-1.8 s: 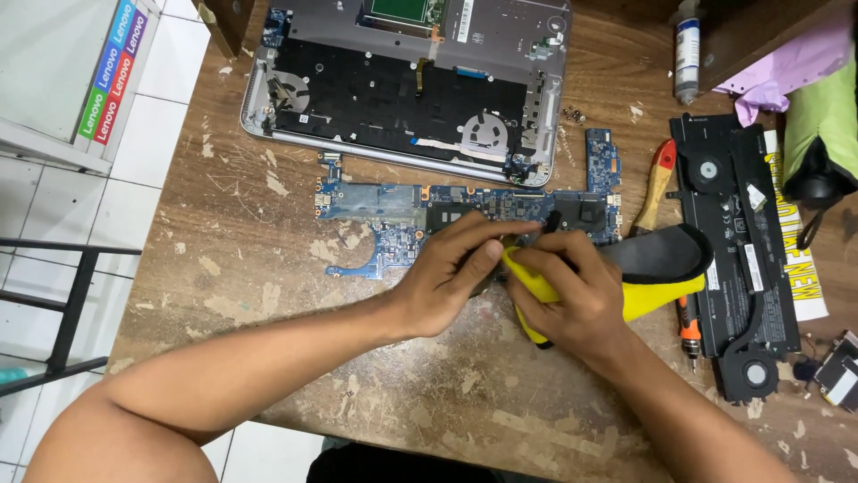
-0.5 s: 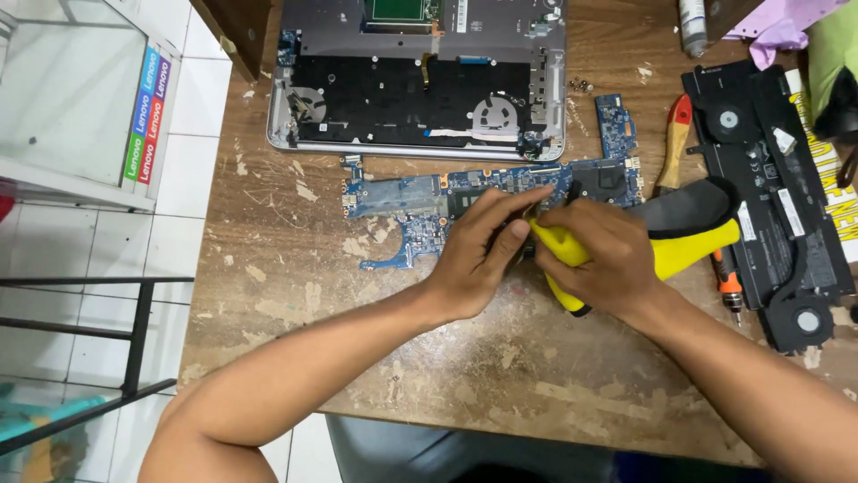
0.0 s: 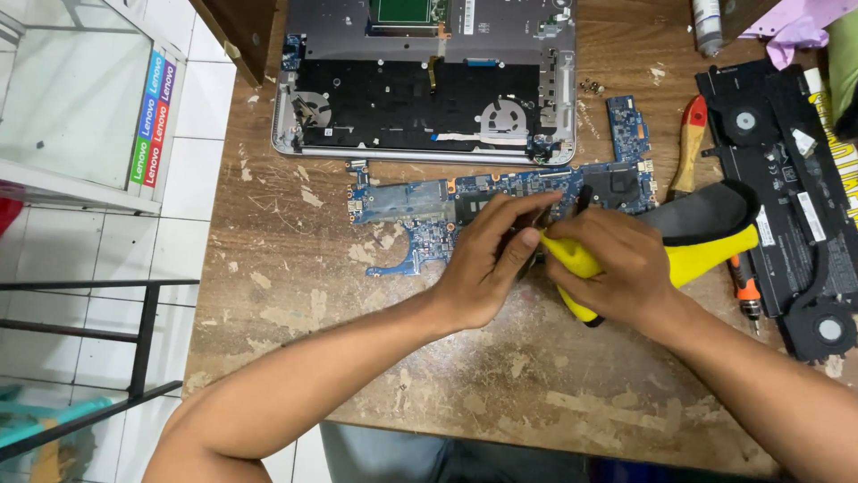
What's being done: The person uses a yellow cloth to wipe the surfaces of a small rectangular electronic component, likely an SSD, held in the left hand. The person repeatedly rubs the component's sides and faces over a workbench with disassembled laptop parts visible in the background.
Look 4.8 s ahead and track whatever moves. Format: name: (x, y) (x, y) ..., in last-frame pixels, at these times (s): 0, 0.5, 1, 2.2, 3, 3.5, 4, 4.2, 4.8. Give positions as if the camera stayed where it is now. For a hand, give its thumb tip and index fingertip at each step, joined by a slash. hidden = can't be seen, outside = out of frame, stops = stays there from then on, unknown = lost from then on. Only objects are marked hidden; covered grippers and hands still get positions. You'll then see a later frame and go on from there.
yellow and gray cloth: (657, 246) (657, 246) (650, 245) (643, 257) (648, 260) (648, 255) (651, 255) (659, 249) (651, 246)
small rectangular metal plate: (539, 231) (534, 234) (527, 230) (515, 231) (523, 233) (520, 232) (526, 231) (533, 230) (535, 238)
left hand: (527, 232)/(556, 194) (528, 233)/(555, 194) (522, 228)/(549, 189) (503, 209)/(533, 181) (508, 216)/(538, 188) (504, 211)/(540, 187) (505, 205)/(542, 182) (518, 207)/(555, 190) (522, 215)/(552, 204)
right hand: (539, 252)/(547, 237) (537, 251)/(545, 231) (539, 240)/(540, 224) (530, 257)/(527, 241) (536, 264)/(532, 252) (531, 270)/(532, 252) (538, 259)/(542, 239) (547, 244)/(550, 226) (542, 259)/(544, 248)

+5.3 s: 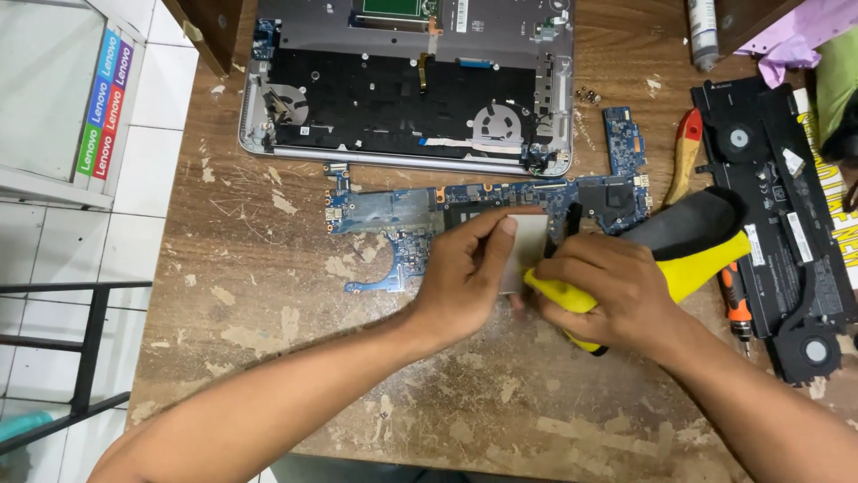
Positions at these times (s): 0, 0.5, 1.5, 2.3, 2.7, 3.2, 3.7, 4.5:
yellow and gray cloth: (649, 268) (651, 263) (663, 268) (671, 269) (671, 271) (660, 271) stops
small rectangular metal plate: (524, 252) (526, 255) (550, 265) (555, 259) (552, 248) (542, 228) (544, 251) (541, 259)
left hand: (504, 227)/(538, 213) (502, 238)/(527, 207) (543, 267)/(567, 221) (542, 281)/(567, 233) (542, 265)/(551, 214) (534, 250)/(532, 200) (541, 258)/(552, 216) (537, 260)/(554, 217)
right hand: (531, 286)/(532, 279) (550, 280)/(550, 279) (567, 253)/(573, 243) (570, 250)/(580, 250) (574, 250)/(578, 243) (553, 269)/(550, 260) (551, 263)/(553, 252) (553, 262)/(551, 250)

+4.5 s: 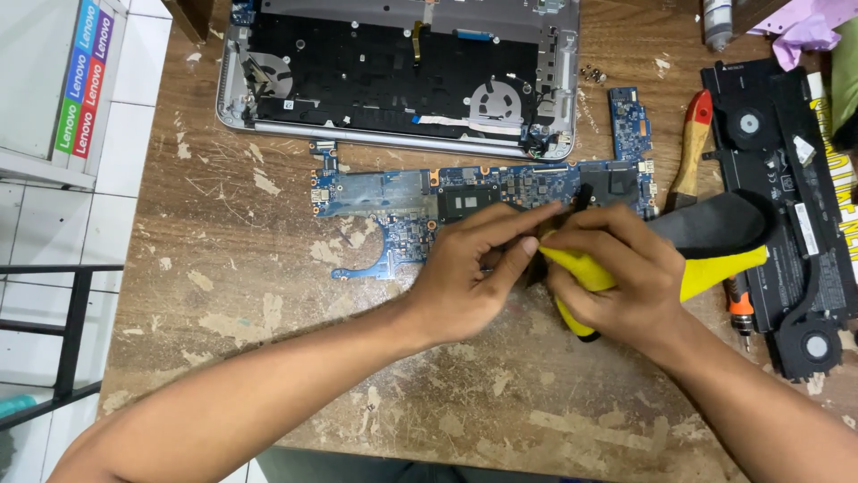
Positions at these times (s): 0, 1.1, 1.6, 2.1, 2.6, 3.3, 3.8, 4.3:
yellow and gray cloth: (664, 262) (669, 261) (672, 266) (674, 263) (675, 262) (678, 267) (682, 267) (687, 268)
small rectangular metal plate: (540, 248) (544, 243) (557, 242) (555, 237) (550, 238) (543, 224) (544, 221) (536, 210)
left hand: (536, 249)/(555, 203) (519, 242)/(538, 200) (541, 255)/(558, 214) (541, 263)/(545, 235) (536, 265)/(555, 194) (527, 255)/(535, 191) (524, 253)/(530, 190) (518, 239)/(507, 187)
right hand: (553, 252)/(551, 238) (552, 245)/(549, 238) (550, 257)/(551, 250) (555, 248)/(557, 239) (551, 253)/(551, 246) (558, 246)/(560, 233) (565, 240)/(566, 223) (578, 242)/(587, 229)

